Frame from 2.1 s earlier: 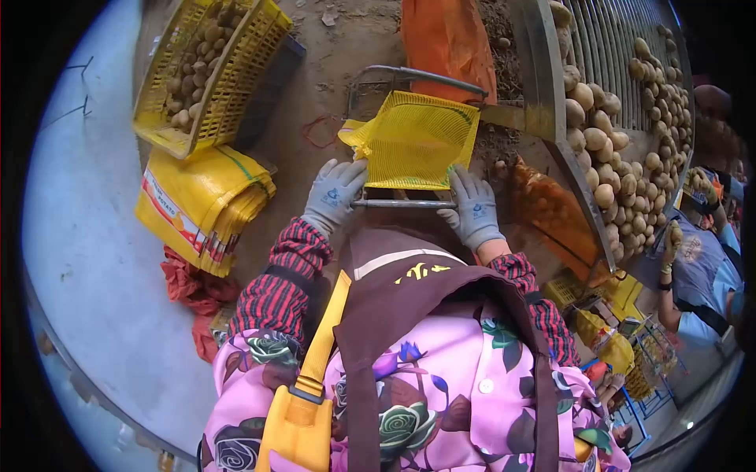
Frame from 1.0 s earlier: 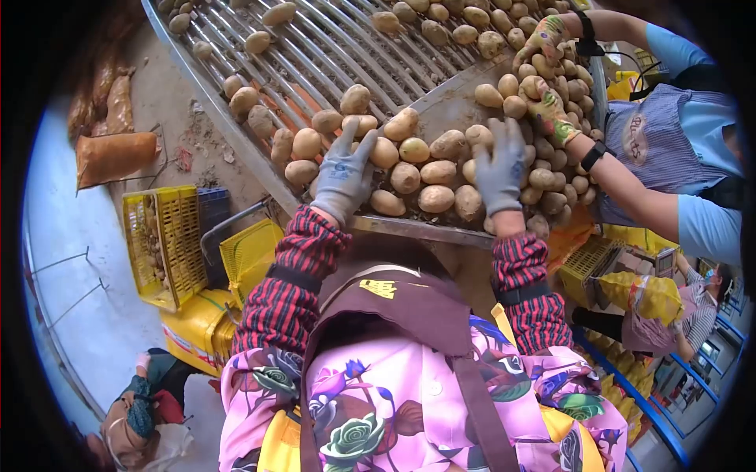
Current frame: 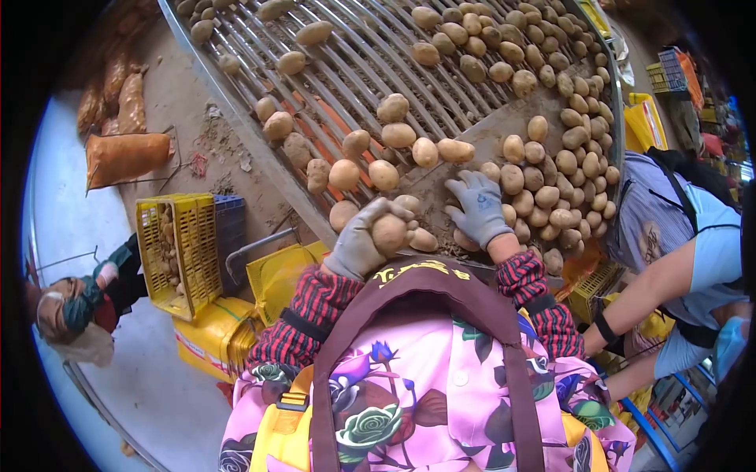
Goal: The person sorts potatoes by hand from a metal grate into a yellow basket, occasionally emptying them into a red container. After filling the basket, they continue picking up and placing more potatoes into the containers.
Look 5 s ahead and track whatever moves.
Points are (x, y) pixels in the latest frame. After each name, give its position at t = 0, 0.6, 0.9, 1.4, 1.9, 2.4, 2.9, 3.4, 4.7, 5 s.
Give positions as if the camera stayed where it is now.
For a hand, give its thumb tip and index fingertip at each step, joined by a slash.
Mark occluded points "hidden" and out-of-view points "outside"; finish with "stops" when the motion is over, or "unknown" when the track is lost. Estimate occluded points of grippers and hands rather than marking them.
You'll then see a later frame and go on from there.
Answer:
round brown potato: (390, 234) (296, 255) (206, 267) hidden hidden hidden hidden hidden hidden hidden
handful of potatoes: hidden hidden hidden hidden (258, 105) (270, 105) (291, 188) (293, 187) (314, 157) (393, 86)
small pale potato: hidden hidden hidden hidden hidden hidden hidden hidden (519, 34) (484, 43)
left hand: (384, 200)/(406, 206) (276, 237)/(292, 230) (189, 276)/(199, 262) (309, 189)/(337, 170) (251, 102)/(249, 97) (269, 97)/(276, 100) (258, 184)/(285, 163) (253, 184)/(289, 174) (278, 138)/(320, 134) (361, 64)/(399, 60)
right hand: (449, 201)/(451, 178) (411, 207)/(407, 194) (453, 192)/(448, 184) (417, 202)/(414, 186) (365, 173)/(353, 162) (436, 165)/(431, 133) (289, 88)/(282, 63) (230, 70)/(222, 59) (509, 33)/(515, 22) (468, 44)/(478, 31)

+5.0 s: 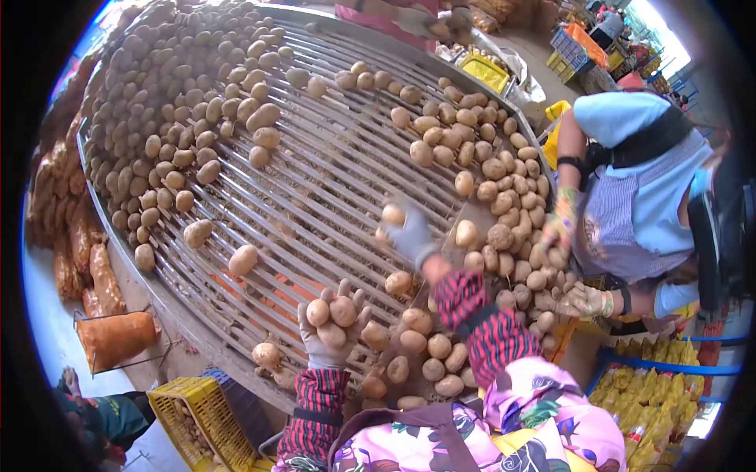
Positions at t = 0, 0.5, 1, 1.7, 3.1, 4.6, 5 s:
handful of potatoes: (332, 319) (352, 315) (349, 314) (342, 315) (534, 455) hidden hidden
handful of pale potatoes: hidden hidden hidden hidden hidden (415, 392) (351, 404)
few brown potatoes: hidden hidden hidden (397, 143) (512, 459) hidden hidden
left hand: (298, 307)/(327, 291) (315, 306)/(358, 287) (313, 303)/(346, 287) (305, 310)/(342, 290) (546, 441)/(543, 454) (402, 386)/(417, 373) (359, 397)/(361, 384)
right hand: (380, 226)/(383, 204) (417, 204)/(424, 179) (425, 176)/(434, 144) (387, 159)/(396, 133) (525, 455)/(514, 447) (421, 411)/(411, 387) (441, 301)/(437, 283)

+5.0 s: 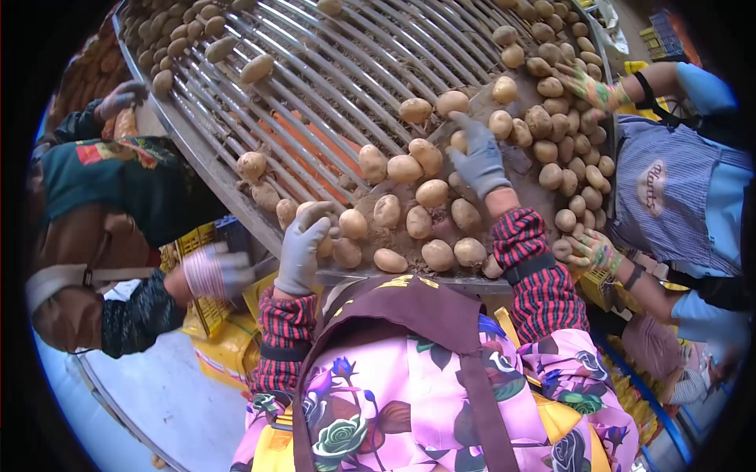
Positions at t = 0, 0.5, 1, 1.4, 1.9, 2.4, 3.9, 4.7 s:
handful of pale potatoes: (314, 227) (348, 263) (320, 275) (338, 294) (333, 297) (281, 295) hidden (395, 216)
left hand: (325, 219)/(334, 208) (330, 248)/(361, 223) (293, 257)/(330, 243) (314, 278)/(359, 273) (309, 283)/(361, 272) (257, 284)/(281, 263) (434, 207)/(441, 176) (386, 191)/(414, 191)
right hand: (455, 144)/(455, 120) (420, 185)/(420, 150) (327, 261)/(318, 233) (350, 268)/(334, 264) (350, 268)/(336, 268) (349, 230)/(335, 214) (476, 171)/(489, 156) (487, 205)/(498, 182)

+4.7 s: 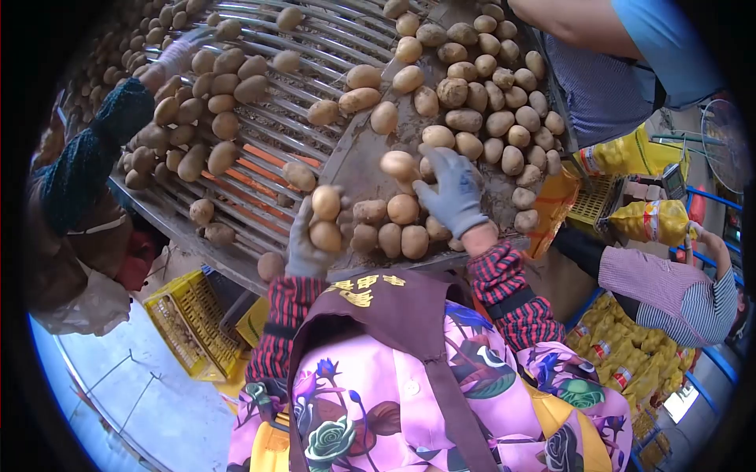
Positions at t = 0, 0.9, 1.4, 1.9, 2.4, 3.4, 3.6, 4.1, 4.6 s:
handful of pale potatoes: (326, 219) (298, 227) (273, 223) (273, 240) (276, 214) (441, 290) (476, 345) hidden hidden
few tan potatoes: hidden hidden hidden hidden (354, 122) (471, 305) (481, 362) hidden hidden
left hand: (307, 199)/(340, 189) (260, 220)/(295, 190) (239, 221)/(265, 196) (237, 235)/(264, 212) (242, 200)/(276, 180) (450, 264)/(468, 282) (494, 329)/(492, 343) (442, 293)/(442, 287) (330, 280)/(336, 270)
right hand: (422, 178)/(426, 150) (326, 155)/(322, 112) (342, 147)/(322, 116) (333, 128)/(326, 100) (320, 110)/(324, 108) (479, 290)/(474, 272) (503, 346)/(500, 333) (497, 307)/(494, 298) (393, 174)/(395, 155)

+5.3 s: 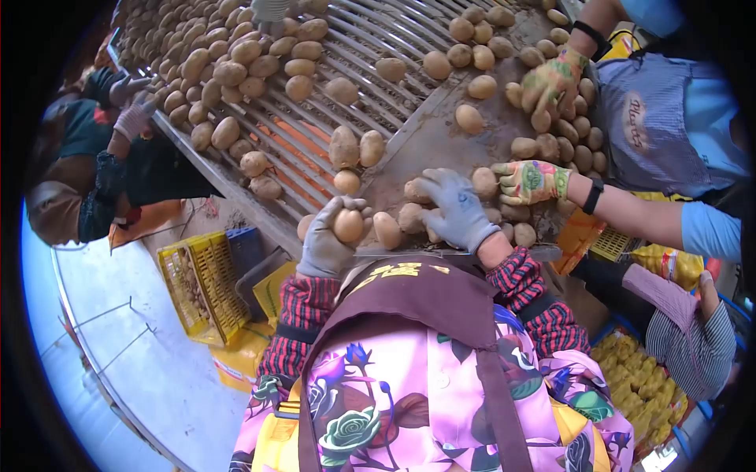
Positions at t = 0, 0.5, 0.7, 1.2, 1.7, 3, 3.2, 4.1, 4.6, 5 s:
handful of pale potatoes: (348, 225) (346, 176) (309, 217) (319, 220) (370, 208) (420, 181) (352, 205) (305, 227) stops
small tan potato: hidden hidden hidden hidden hidden hidden hidden (392, 111) (389, 120) (382, 147)
left hand: (334, 196)/(351, 198) (349, 182)/(344, 162) (294, 202)/(314, 188) (324, 217)/(320, 211) (355, 178)/(390, 181) (381, 140)/(428, 150) (307, 175)/(357, 172) (267, 206)/(304, 189) (265, 208)/(299, 187) (266, 213)/(300, 193)
right hand: (420, 212)/(418, 180) (403, 201)/(395, 181) (379, 228)/(363, 209) (444, 228)/(456, 193) (463, 180)/(474, 155) (514, 128)/(526, 109) (460, 154)/(466, 136) (428, 92)/(421, 70) (396, 132)/(383, 105) (386, 163)/(387, 138)

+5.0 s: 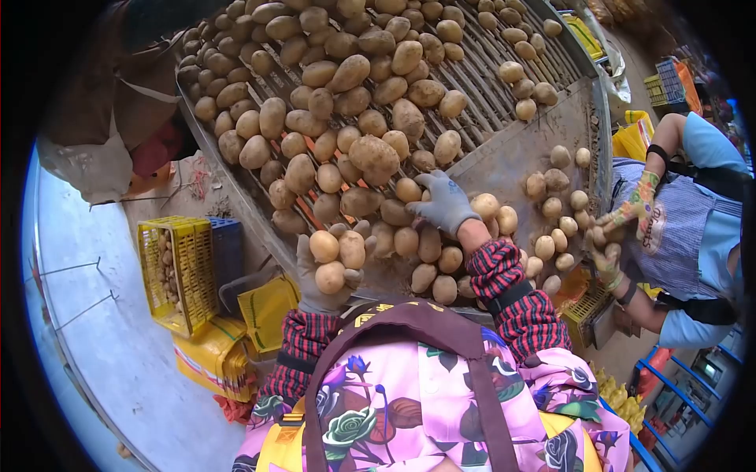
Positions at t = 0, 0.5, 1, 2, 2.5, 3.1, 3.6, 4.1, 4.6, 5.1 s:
handful of pale potatoes: (334, 257) (325, 259) (361, 278) hidden hidden hidden hidden hidden hidden hidden
small tan potato: (408, 190) (406, 175) (439, 205) hidden hidden hidden hidden hidden hidden hidden
large lumpy potato: (373, 158) (373, 158) (373, 158) (373, 158) (373, 158) (374, 155) (434, 250) hidden hidden hidden
left hand: (298, 236)/(339, 226) (289, 240)/(327, 227) (333, 248)/(377, 248) (482, 320)/(481, 328) (334, 296)/(350, 289) (350, 190)/(330, 163) (368, 172)/(344, 161) (345, 200)/(339, 180) (347, 251)/(357, 232) (298, 188)/(274, 165)
right hand: (413, 208)/(417, 184) (414, 186)/(410, 162) (436, 230)/(437, 202) (471, 370)/(469, 365) (383, 295)/(381, 274) (367, 176)/(367, 145) (419, 253)/(421, 230) (349, 172)/(347, 156) (392, 209)/(393, 192) (329, 208)/(309, 181)

